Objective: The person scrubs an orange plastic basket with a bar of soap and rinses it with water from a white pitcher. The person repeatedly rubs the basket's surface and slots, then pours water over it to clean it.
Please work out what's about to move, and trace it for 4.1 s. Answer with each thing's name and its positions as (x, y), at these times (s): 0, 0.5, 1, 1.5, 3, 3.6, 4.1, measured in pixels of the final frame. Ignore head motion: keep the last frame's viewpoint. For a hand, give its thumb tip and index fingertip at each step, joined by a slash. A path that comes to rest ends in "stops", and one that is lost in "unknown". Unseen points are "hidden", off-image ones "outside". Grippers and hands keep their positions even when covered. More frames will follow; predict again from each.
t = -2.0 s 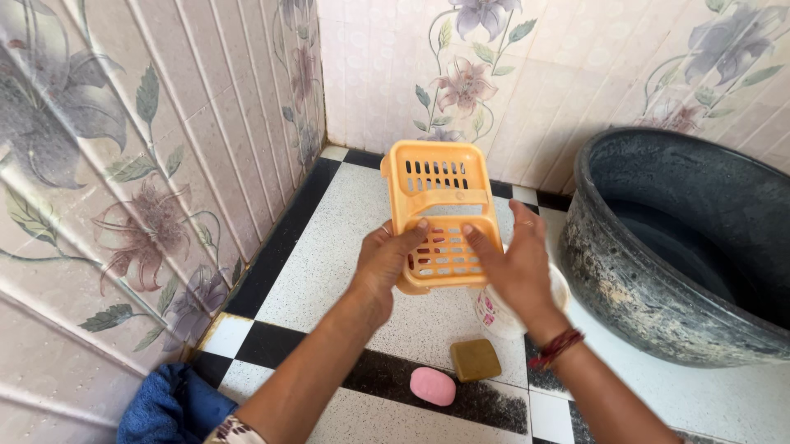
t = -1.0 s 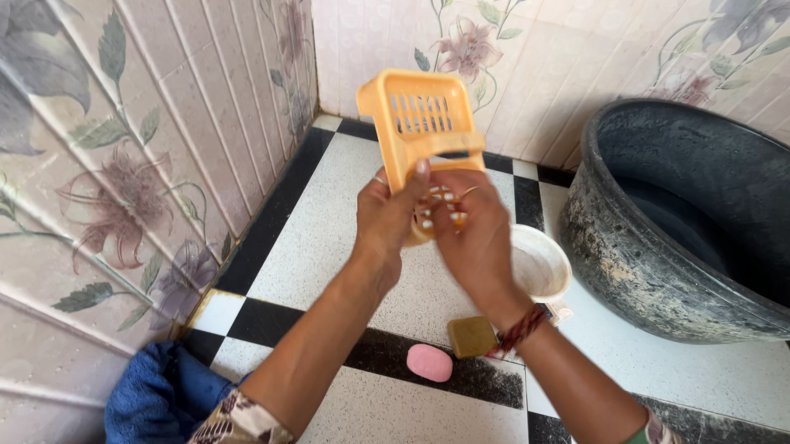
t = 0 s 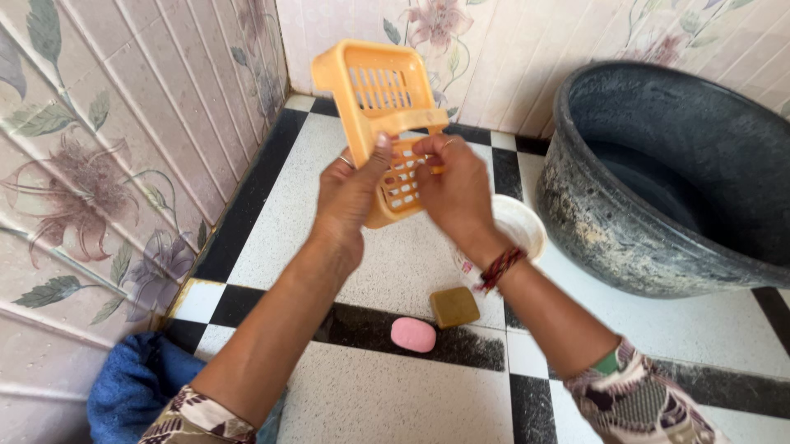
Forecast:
orange plastic soap basket: (388, 131) (398, 140) (446, 159) (425, 196) (421, 166) (409, 167) (401, 169)
left hand: (384, 137)/(397, 141) (384, 143)/(400, 147) (430, 179)/(436, 178) (406, 150)/(397, 162) (434, 44)/(445, 81) (396, 55)/(422, 95) (394, 70)/(427, 107)
right hand: (414, 163)/(412, 146) (413, 211)/(405, 188) (467, 132)/(459, 135) (461, 155)/(443, 147) (449, 121)/(422, 111) (431, 127)/(406, 121) (420, 125)/(397, 122)

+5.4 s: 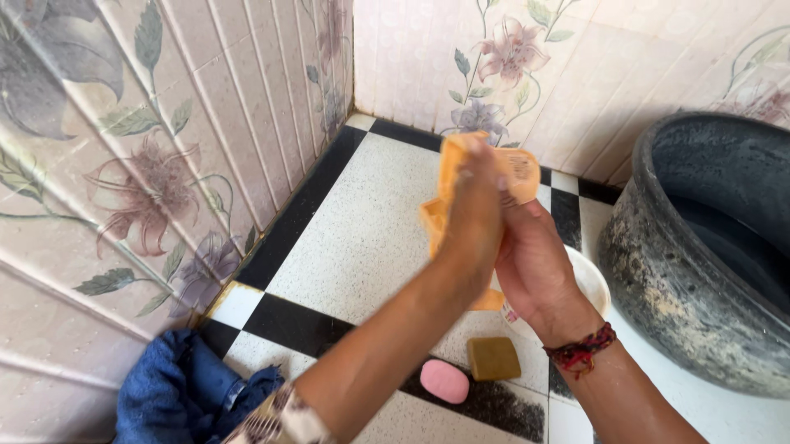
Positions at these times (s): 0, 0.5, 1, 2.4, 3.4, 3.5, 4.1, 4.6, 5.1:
orange plastic soap basket: (475, 220) (485, 204) (500, 195) (501, 237) (458, 249) (459, 249) (463, 249) (459, 237) (453, 253)
left hand: (478, 132)/(511, 156) (485, 137)/(522, 153) (528, 134)/(516, 143) (545, 169)/(556, 184) (460, 231)/(457, 228) (463, 232)/(459, 228) (479, 237)/(470, 230) (473, 229)/(466, 219) (469, 219)/(459, 225)
right hand: (503, 191)/(478, 175) (508, 169)/(486, 154) (528, 149)/(499, 141) (552, 181)/(523, 171) (571, 281)/(555, 277) (568, 290)/(555, 286) (544, 219)/(533, 219) (539, 209)/(532, 213) (493, 219)/(491, 228)

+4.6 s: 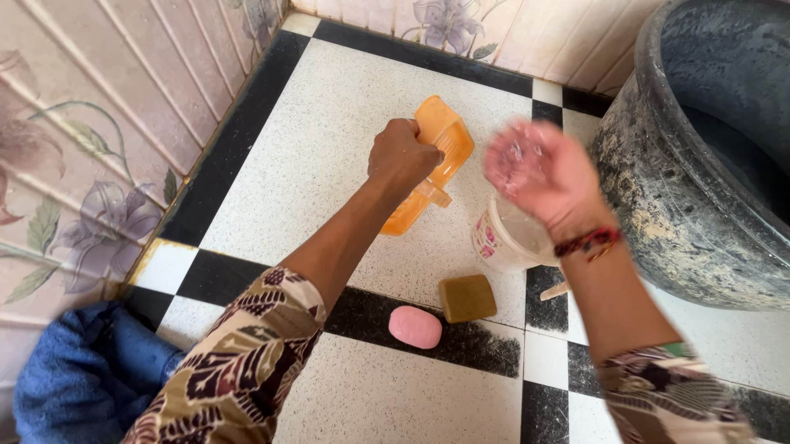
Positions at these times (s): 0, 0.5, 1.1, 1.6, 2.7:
orange plastic soap basket: (423, 168) (413, 191) (334, 158) (371, 159) (419, 157)
left hand: (439, 156)/(431, 144) (430, 143)/(418, 152) (379, 126)/(344, 83) (386, 85)/(399, 97) (410, 124)/(459, 126)
right hand: (521, 124)/(513, 130) (461, 140)/(460, 154) (357, 131)/(355, 155) (403, 146)/(393, 142) (439, 150)/(442, 99)

